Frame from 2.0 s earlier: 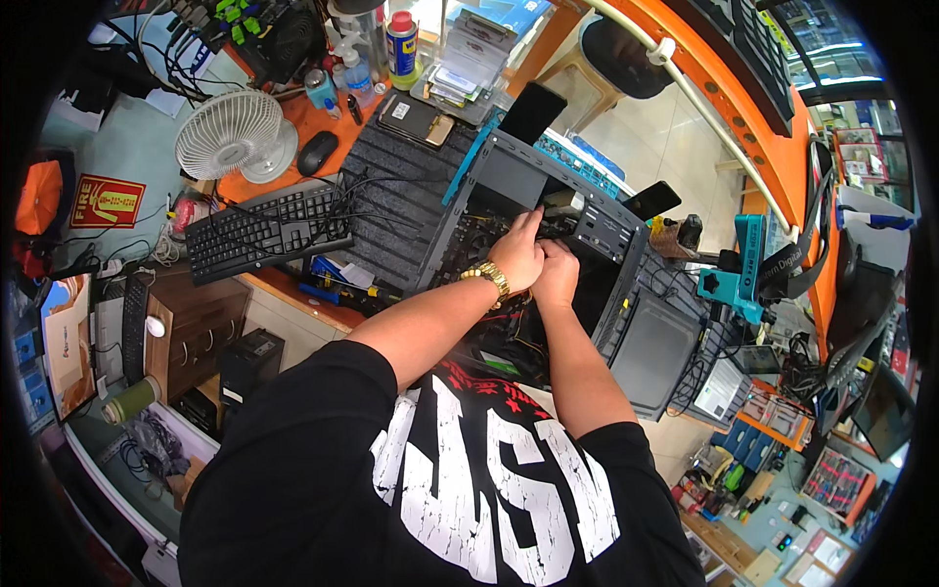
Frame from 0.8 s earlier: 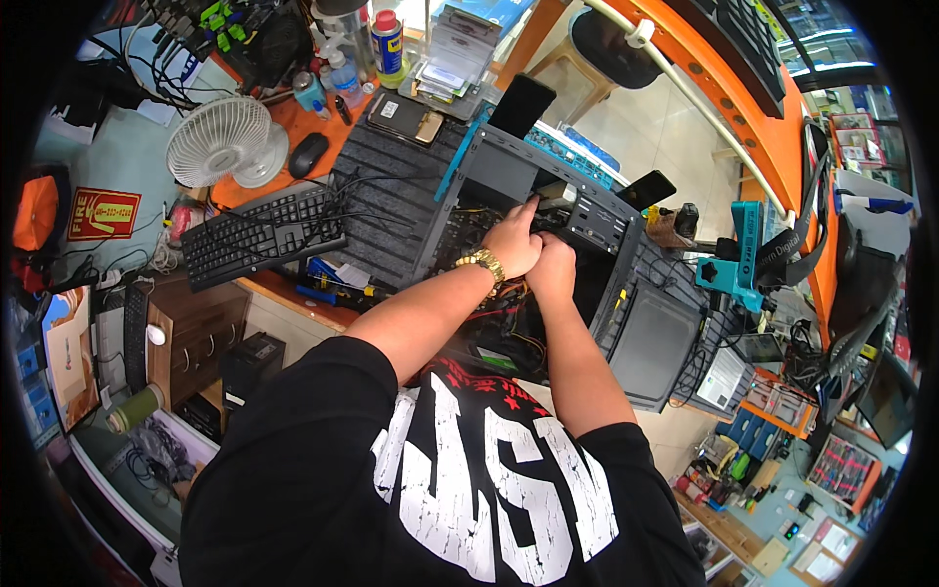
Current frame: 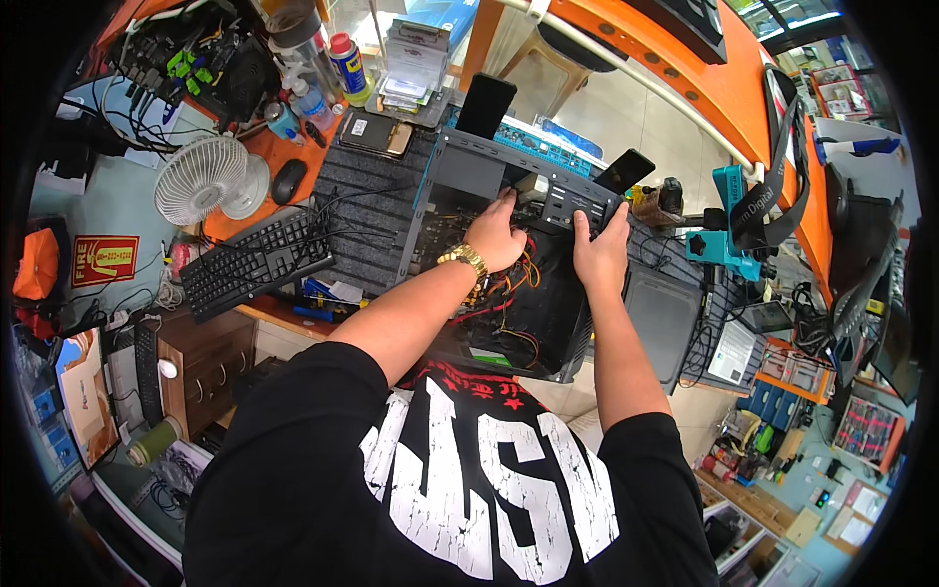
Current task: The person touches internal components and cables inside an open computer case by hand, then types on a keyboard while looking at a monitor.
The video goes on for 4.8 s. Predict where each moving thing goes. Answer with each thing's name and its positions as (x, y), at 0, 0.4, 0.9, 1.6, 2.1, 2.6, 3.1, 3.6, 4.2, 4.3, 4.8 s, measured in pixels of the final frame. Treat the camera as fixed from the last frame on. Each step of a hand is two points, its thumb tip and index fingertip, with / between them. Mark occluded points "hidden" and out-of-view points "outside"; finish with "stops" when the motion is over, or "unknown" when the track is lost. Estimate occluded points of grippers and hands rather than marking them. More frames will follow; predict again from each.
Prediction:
black power cord: (361, 195) (361, 195) (361, 195) (361, 195) (360, 178) (413, 178) (417, 182) (403, 184) (382, 186) stops
left hand: (520, 231)/(511, 192) (516, 232)/(505, 195) (509, 215)/(497, 179) (349, 254)/(354, 253) (404, 191)/(397, 179) (415, 186)/(418, 174) (417, 188)/(422, 184) (415, 180)/(423, 177) (423, 207)/(413, 193) stops
right hand: (582, 215)/(631, 207) (582, 220)/(629, 210) (577, 208)/(622, 203) (573, 282)/(607, 271) (588, 288)/(616, 279) (588, 289)/(615, 281) (584, 292)/(615, 283) (590, 288)/(612, 280) (598, 236)/(582, 231) stops

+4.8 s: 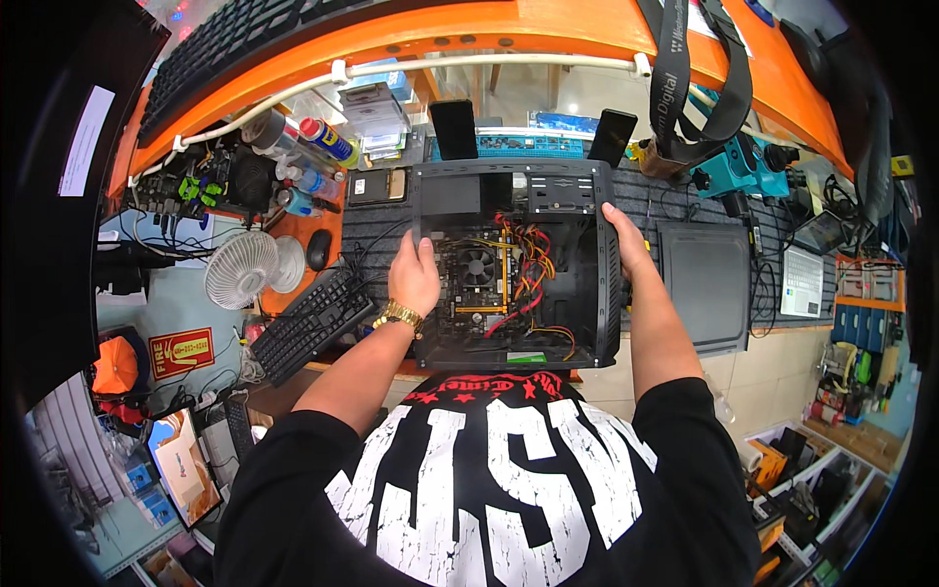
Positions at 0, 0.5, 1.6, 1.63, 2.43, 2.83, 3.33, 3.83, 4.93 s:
right hand: (608, 204)/(595, 208) (606, 201)/(618, 196) (609, 203)/(620, 206) stops

